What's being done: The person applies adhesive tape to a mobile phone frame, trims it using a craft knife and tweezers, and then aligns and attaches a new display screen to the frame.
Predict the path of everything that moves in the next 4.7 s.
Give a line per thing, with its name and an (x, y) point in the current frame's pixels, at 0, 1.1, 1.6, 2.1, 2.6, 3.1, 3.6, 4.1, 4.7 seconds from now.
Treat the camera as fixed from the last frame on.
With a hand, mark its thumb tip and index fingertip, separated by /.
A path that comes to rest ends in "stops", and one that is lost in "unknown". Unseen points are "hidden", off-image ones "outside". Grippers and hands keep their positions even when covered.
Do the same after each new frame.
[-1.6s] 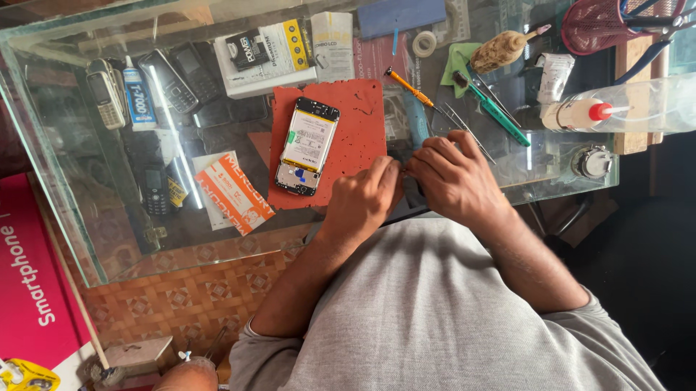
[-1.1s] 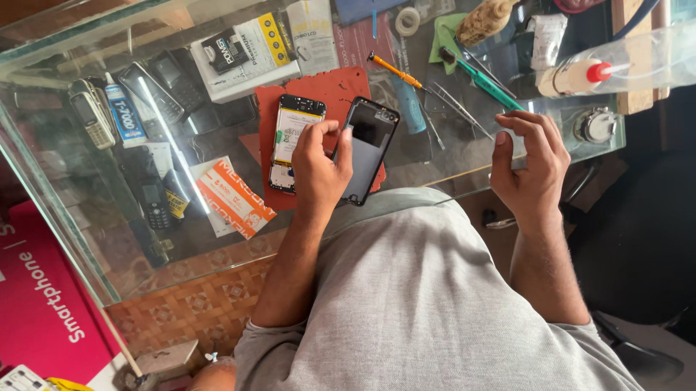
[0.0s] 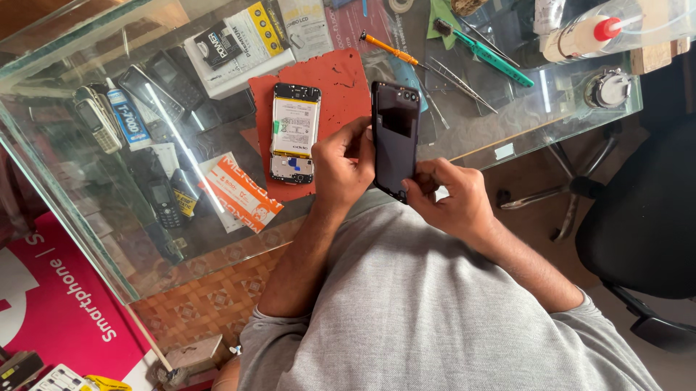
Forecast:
black phone back cover frame: (395, 140) (387, 149) (389, 149) (388, 147) (395, 144) (387, 142) (411, 131) (431, 146) (397, 143)
left hand: (369, 129)/(375, 118) (374, 130)/(376, 124) (368, 132)/(373, 123) (365, 131)/(371, 129) (370, 140)/(378, 128) (362, 137)/(367, 125) (330, 139)/(329, 120) (402, 181)/(394, 166) (379, 166)/(374, 169)
right hand: (407, 184)/(417, 173) (401, 197)/(406, 189) (406, 191)/(416, 181) (408, 189)/(418, 179) (412, 185)/(422, 177) (404, 187)/(413, 176) (446, 131)/(437, 127) (463, 138)/(450, 134) (451, 128)/(449, 119)

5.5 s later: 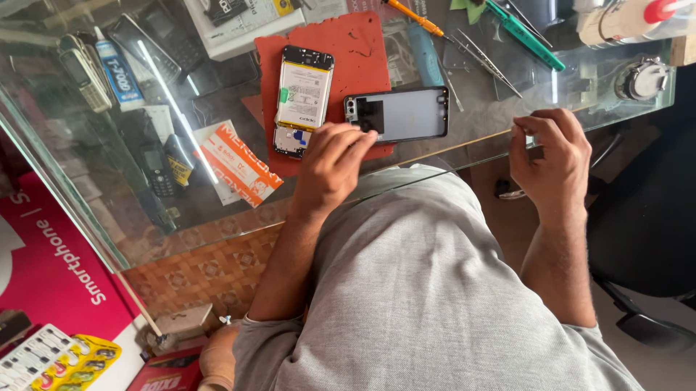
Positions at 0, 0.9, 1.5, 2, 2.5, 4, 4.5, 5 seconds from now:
black phone back cover frame: (396, 115) (396, 115) (442, 62) (371, 139) (354, 165) (403, 173) (405, 177) (393, 162)
left hand: (364, 145)/(372, 132) (244, 147)/(241, 137) (268, 143)/(252, 129) (335, 146)/(305, 109) (314, 155)/(312, 129) (399, 160)/(381, 147) (401, 168)/(383, 154) (383, 142)/(368, 152)
right hand: (519, 131)/(522, 124) (421, 147)/(421, 100) (446, 107)/(472, 54) (398, 168)/(399, 116) (387, 101)/(390, 98) (410, 158)/(413, 147) (408, 163)/(419, 152) (530, 150)/(533, 137)

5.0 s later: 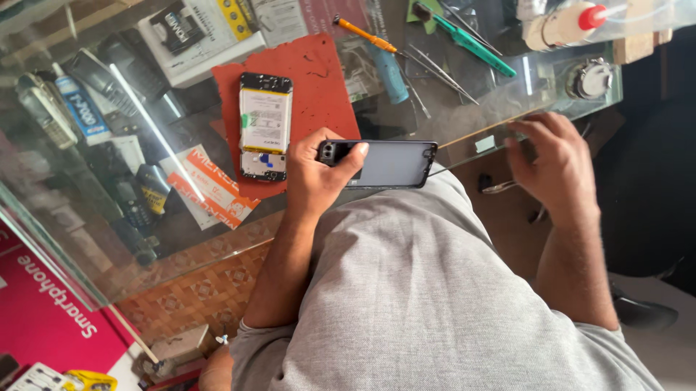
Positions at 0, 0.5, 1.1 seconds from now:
right hand: (509, 140)/(511, 127) (491, 152)/(495, 139) (492, 142)/(495, 132)

